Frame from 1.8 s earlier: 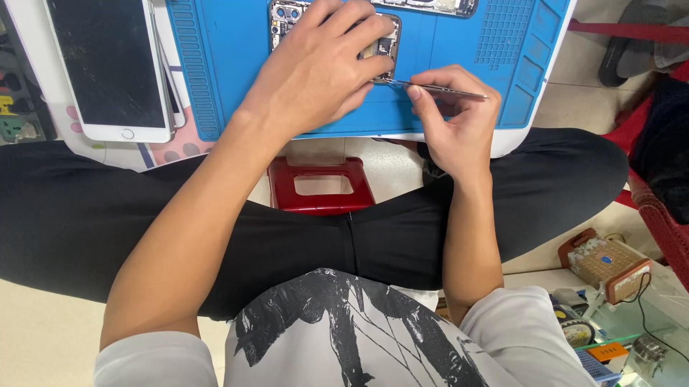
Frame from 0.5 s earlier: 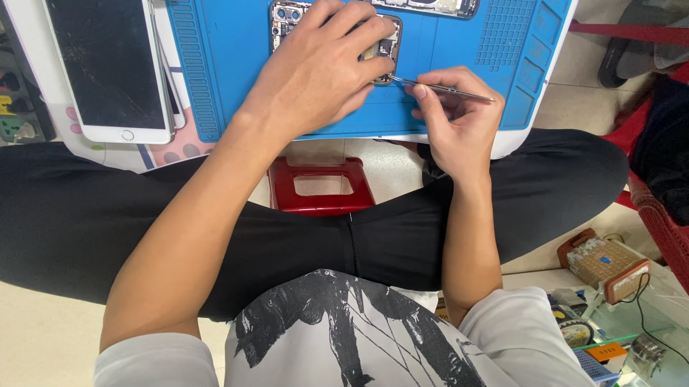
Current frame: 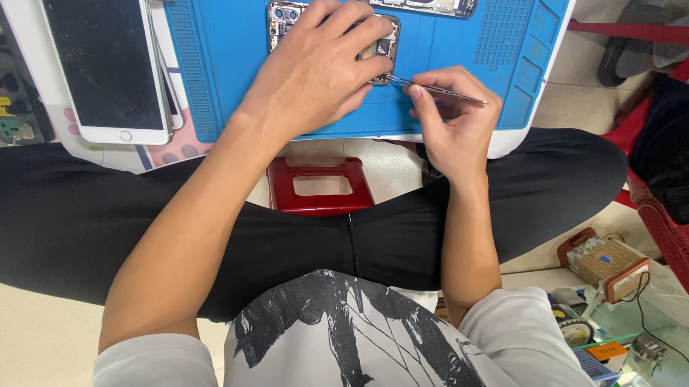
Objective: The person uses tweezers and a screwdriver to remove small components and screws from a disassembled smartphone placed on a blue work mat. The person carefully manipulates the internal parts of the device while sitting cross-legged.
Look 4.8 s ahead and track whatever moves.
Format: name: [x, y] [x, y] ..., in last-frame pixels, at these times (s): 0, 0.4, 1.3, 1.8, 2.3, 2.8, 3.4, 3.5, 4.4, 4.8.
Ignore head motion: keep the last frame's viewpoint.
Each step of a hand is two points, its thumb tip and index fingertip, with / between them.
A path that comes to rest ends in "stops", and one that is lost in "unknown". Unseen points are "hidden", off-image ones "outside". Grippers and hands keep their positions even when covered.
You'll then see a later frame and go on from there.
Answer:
curved metal tweezers: [439, 90] [437, 90] [436, 95] [426, 100] [424, 107] [424, 107] [438, 101] [452, 95] [434, 97] [433, 97]
right hand: [415, 83]/[414, 80] [415, 82]/[413, 81] [415, 85]/[413, 86] [409, 89]/[404, 93] [414, 91]/[403, 95] [414, 91]/[402, 93] [416, 89]/[413, 89] [429, 82]/[429, 83] [416, 86]/[410, 88] [415, 86]/[411, 88]

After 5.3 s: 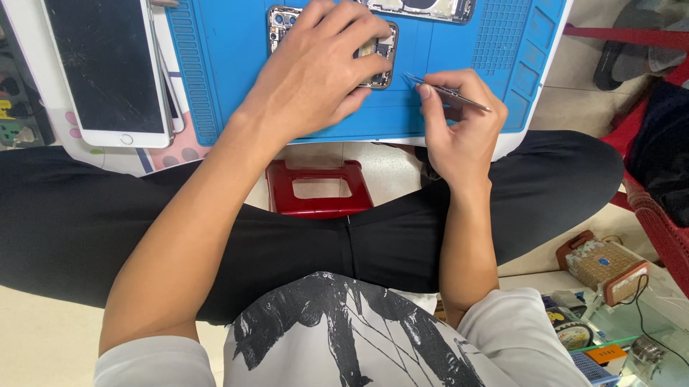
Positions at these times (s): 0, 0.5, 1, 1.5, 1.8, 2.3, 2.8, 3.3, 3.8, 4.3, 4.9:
curved metal tweezers: [449, 94] [445, 93] [453, 94] [469, 110] [446, 129] [447, 129] [452, 124] [454, 105] [440, 98] [434, 100] [434, 100]
left hand: [368, 78]/[380, 61] [366, 76]/[381, 61] [391, 82]/[388, 80] [403, 74]/[399, 74] [405, 76]/[404, 76] [405, 77]/[404, 74] [406, 77]/[403, 74] [402, 80]/[404, 65] [380, 78]/[381, 67] stops
right hand: [427, 83]/[425, 85] [424, 84]/[422, 82] [424, 88]/[424, 84] [450, 90]/[449, 88] [423, 102]/[422, 108] [424, 101]/[421, 109] [429, 98]/[426, 106] [430, 92]/[428, 91] [420, 89]/[418, 88] [416, 91]/[412, 90] [415, 92]/[412, 89]

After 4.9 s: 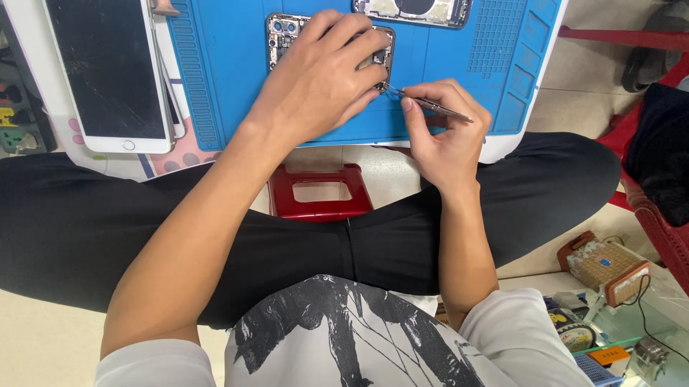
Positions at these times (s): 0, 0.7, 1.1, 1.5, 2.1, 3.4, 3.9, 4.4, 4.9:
left hand: [377, 85]/[372, 72] [378, 85]/[372, 72] [376, 85]/[373, 72] [378, 84]/[372, 73] [378, 82]/[372, 72] [379, 80]/[373, 72] [378, 86]/[383, 58] stops

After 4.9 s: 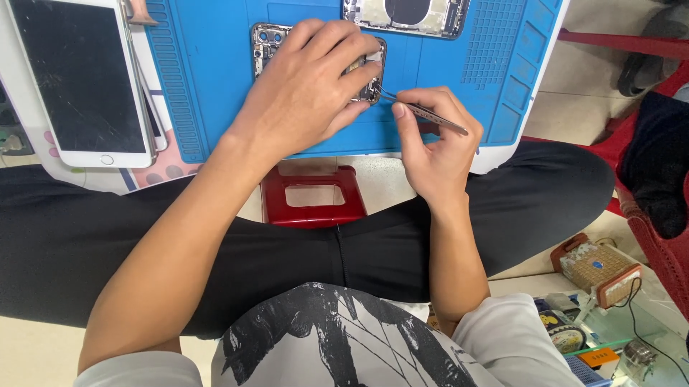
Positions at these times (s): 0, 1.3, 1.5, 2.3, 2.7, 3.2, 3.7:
curved metal tweezers: [425, 114] [458, 97] [466, 92] [474, 96] [487, 98] [516, 89] [511, 89]
opened gold smartphone with circuit board and cameras: [319, 63] [321, 66] [321, 67] [331, 63] [318, 67] [286, 11] [256, 9]
left hand: [369, 95]/[373, 64] [352, 97]/[364, 37] [336, 96]/[330, 25] [318, 63]/[325, 56] [299, 55]/[312, 74] [280, 11]/outside [267, 21]/[283, 15]
right hand: [402, 101]/[400, 102] [434, 86]/[434, 81] [442, 80]/[443, 75] [453, 82]/[451, 73] [465, 81]/[463, 72] [497, 75]/[501, 63] [497, 70]/[489, 48]

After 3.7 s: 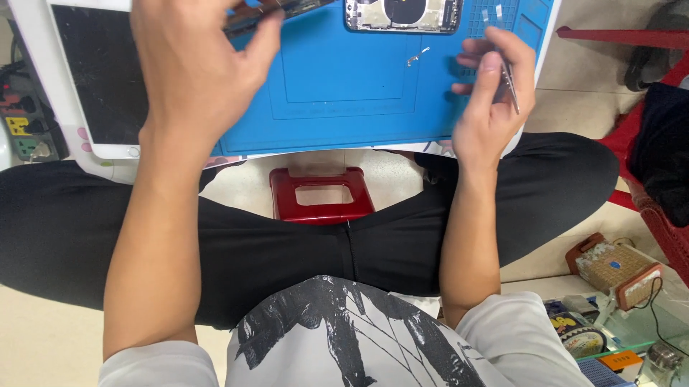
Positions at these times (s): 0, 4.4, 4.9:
curved metal tweezers: [507, 73] hidden [535, 24]
opened gold smartphone with circuit board and cameras: [269, 9] [306, 84] [296, 90]
left hand: [279, 18]/[293, 11] [305, 83]/[316, 44] [305, 86]/[312, 44]

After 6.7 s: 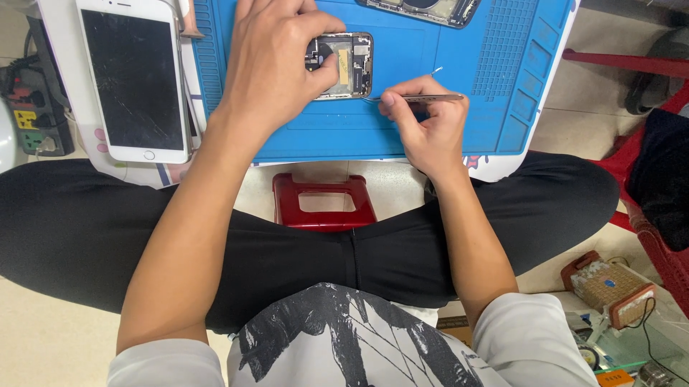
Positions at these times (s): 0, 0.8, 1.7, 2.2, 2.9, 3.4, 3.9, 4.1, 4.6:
curved metal tweezers: [419, 98] [418, 99] [462, 80] [454, 87] [460, 80] [447, 76] [441, 75] [458, 82] [444, 92]
small silver phone component: [434, 73] [434, 73] [434, 73] [434, 73] [434, 73] [425, 72] [421, 76] [419, 79] [399, 95]
left hand: [338, 49]/[337, 24] [338, 52]/[338, 25] [337, 54]/[341, 28] [340, 57]/[340, 30] [330, 65]/[342, 63] [325, 39]/[325, 19] unknown
right hand: [388, 92]/[385, 106] [386, 92]/[385, 104] [435, 67]/[430, 78] [426, 72]/[425, 73] [434, 73]/[443, 74] [440, 80]/[436, 68] [434, 77]/[429, 74] [423, 76]/[441, 77] [405, 91]/[433, 84]

